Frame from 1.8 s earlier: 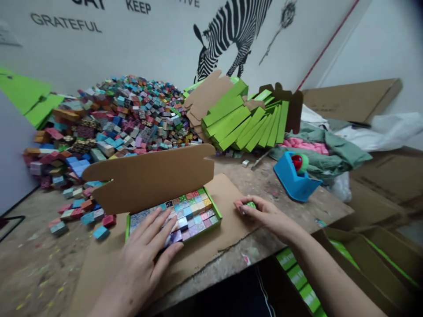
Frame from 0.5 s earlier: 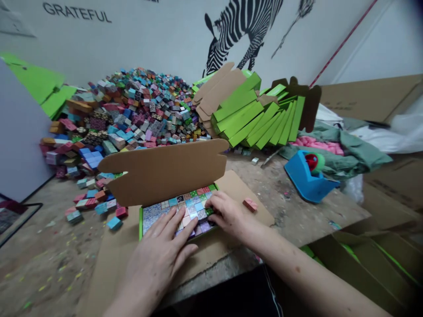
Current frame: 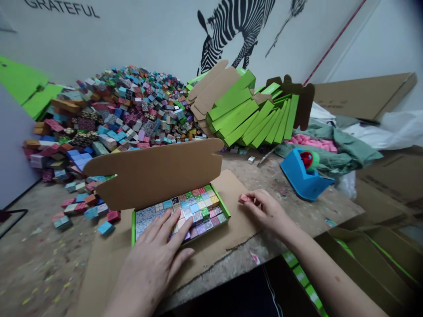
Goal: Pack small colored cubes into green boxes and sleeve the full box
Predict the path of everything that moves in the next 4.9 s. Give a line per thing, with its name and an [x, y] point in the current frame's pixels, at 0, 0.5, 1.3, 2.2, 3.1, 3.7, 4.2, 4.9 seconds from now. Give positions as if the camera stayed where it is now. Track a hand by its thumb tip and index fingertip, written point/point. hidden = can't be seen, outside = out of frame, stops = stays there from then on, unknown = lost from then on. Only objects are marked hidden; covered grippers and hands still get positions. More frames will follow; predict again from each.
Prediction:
salmon pink cubes: [245, 199] [211, 208] [211, 208] [210, 210] [210, 210] [210, 210] [210, 210] hidden
orange-red cube: hidden hidden hidden hidden hidden [86, 208] [54, 205] [193, 219]
dark red and gray cubes: hidden hidden hidden hidden hidden hidden [40, 222] [183, 224]
left hand: [189, 250]/[190, 218] [189, 249]/[191, 218] [187, 248]/[189, 219] [187, 248]/[189, 219] [83, 212]/[87, 195] [90, 212]/[90, 206] [65, 212]/[66, 204] [185, 227]/[191, 215]
right hand: [243, 201]/[240, 200] [212, 207]/[211, 210] [213, 207]/[209, 203] [217, 207]/[213, 207] [226, 212]/[225, 203] [223, 211]/[221, 203] [222, 211]/[220, 203] [197, 227]/[188, 216]

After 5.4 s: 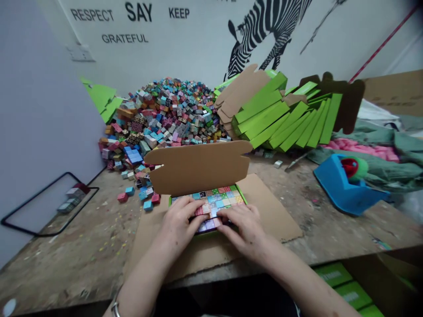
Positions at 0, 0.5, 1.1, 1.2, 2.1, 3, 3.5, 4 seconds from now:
orange-red cube: [206, 209] hidden hidden hidden hidden [262, 206] [278, 211] hidden
dark red and gray cubes: [200, 212] [194, 208] [212, 205] [224, 211] hidden hidden hidden hidden
gray-teal patterned cube: hidden [185, 219] [178, 219] [170, 219] [204, 218] [274, 211] [290, 205] [247, 213]
left hand: [205, 214]/[207, 204] [192, 225]/[185, 196] [179, 227]/[175, 203] [173, 225]/[168, 202] [204, 224]/[205, 202] [246, 238]/[246, 209] [241, 242]/[242, 213] [238, 240]/[242, 213]
right hand: [221, 226]/[217, 219] [200, 219]/[191, 203] [212, 211]/[210, 203] [224, 215]/[220, 208] [255, 208]/[246, 202] [267, 211]/[261, 203] [286, 207]/[281, 197] [249, 215]/[238, 207]

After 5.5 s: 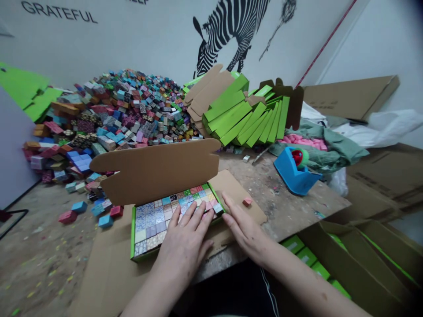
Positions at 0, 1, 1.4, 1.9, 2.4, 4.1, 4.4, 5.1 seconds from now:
green Module World box: [173, 206] [173, 206] [173, 206] [173, 206] [175, 204] [179, 216] [180, 216] [182, 214]
left hand: [208, 237]/[213, 211] [217, 237]/[221, 211] [216, 239]/[220, 212] [114, 205]/[93, 193] [114, 205]/[111, 192] [133, 225]/[131, 217] [133, 226]/[128, 203] [134, 228]/[138, 214]
right hand: [225, 217]/[221, 194] [230, 222]/[220, 208] [232, 224]/[220, 211] [220, 164]/[227, 151] [212, 161]/[212, 166] [218, 188]/[214, 182] [219, 193]/[217, 184] [217, 189]/[214, 182]

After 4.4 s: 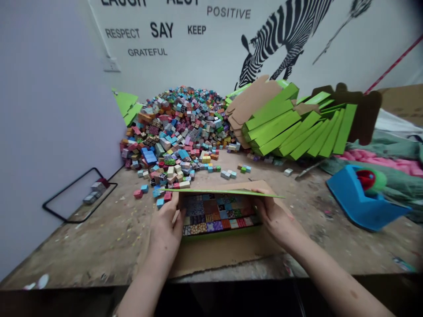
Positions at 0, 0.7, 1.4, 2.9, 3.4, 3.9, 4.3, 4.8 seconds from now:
green Module World box: [219, 213] [222, 212] [224, 210] [222, 212] [221, 214] [224, 216] [222, 217] [213, 223]
left hand: [183, 211]/[180, 192] [182, 213]/[184, 203] [181, 213]/[179, 222] [185, 215]/[183, 204] [186, 224]/[184, 200] [180, 223]/[184, 204] [180, 234]/[185, 214] [180, 234]/[185, 216]
right hand: [257, 201]/[254, 193] [257, 196]/[252, 189] [256, 193]/[252, 188] [256, 207]/[249, 194] [291, 201]/[277, 182] [183, 216]/[184, 203] [185, 224]/[184, 206] [228, 206]/[228, 190]

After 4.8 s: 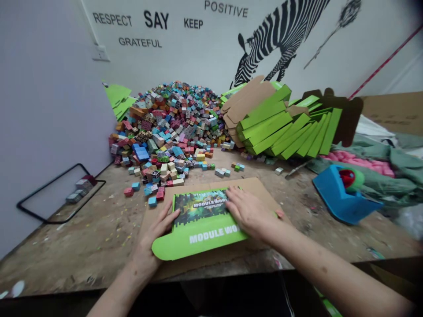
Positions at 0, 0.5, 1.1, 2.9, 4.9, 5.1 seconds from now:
left hand: [174, 231]/[179, 214] [174, 233]/[177, 213] [172, 263]/[169, 237] unknown
right hand: [223, 203]/[222, 187] [232, 202]/[233, 189] [167, 223]/[168, 202] [168, 172]/[172, 164] [165, 179]/[168, 170] [165, 176]/[168, 172]

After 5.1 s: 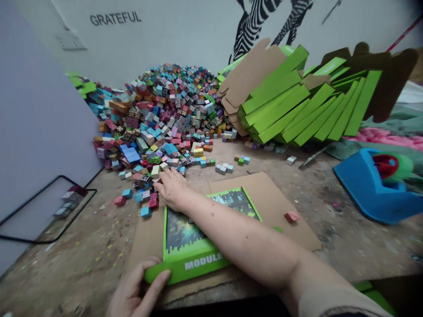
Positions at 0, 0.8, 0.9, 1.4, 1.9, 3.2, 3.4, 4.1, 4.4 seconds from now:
green Module World box: hidden [217, 229] [218, 230] [221, 220] [227, 221] [213, 232] [208, 233] [209, 222] [206, 220]
right hand: [154, 183]/[159, 176] [204, 203]/[207, 196] [205, 204]/[208, 197] [204, 204]/[209, 196] [210, 215]/[209, 196] [258, 229]/[259, 195] [254, 212]/[255, 192] [267, 209]/[258, 196] [265, 191]/[269, 201]

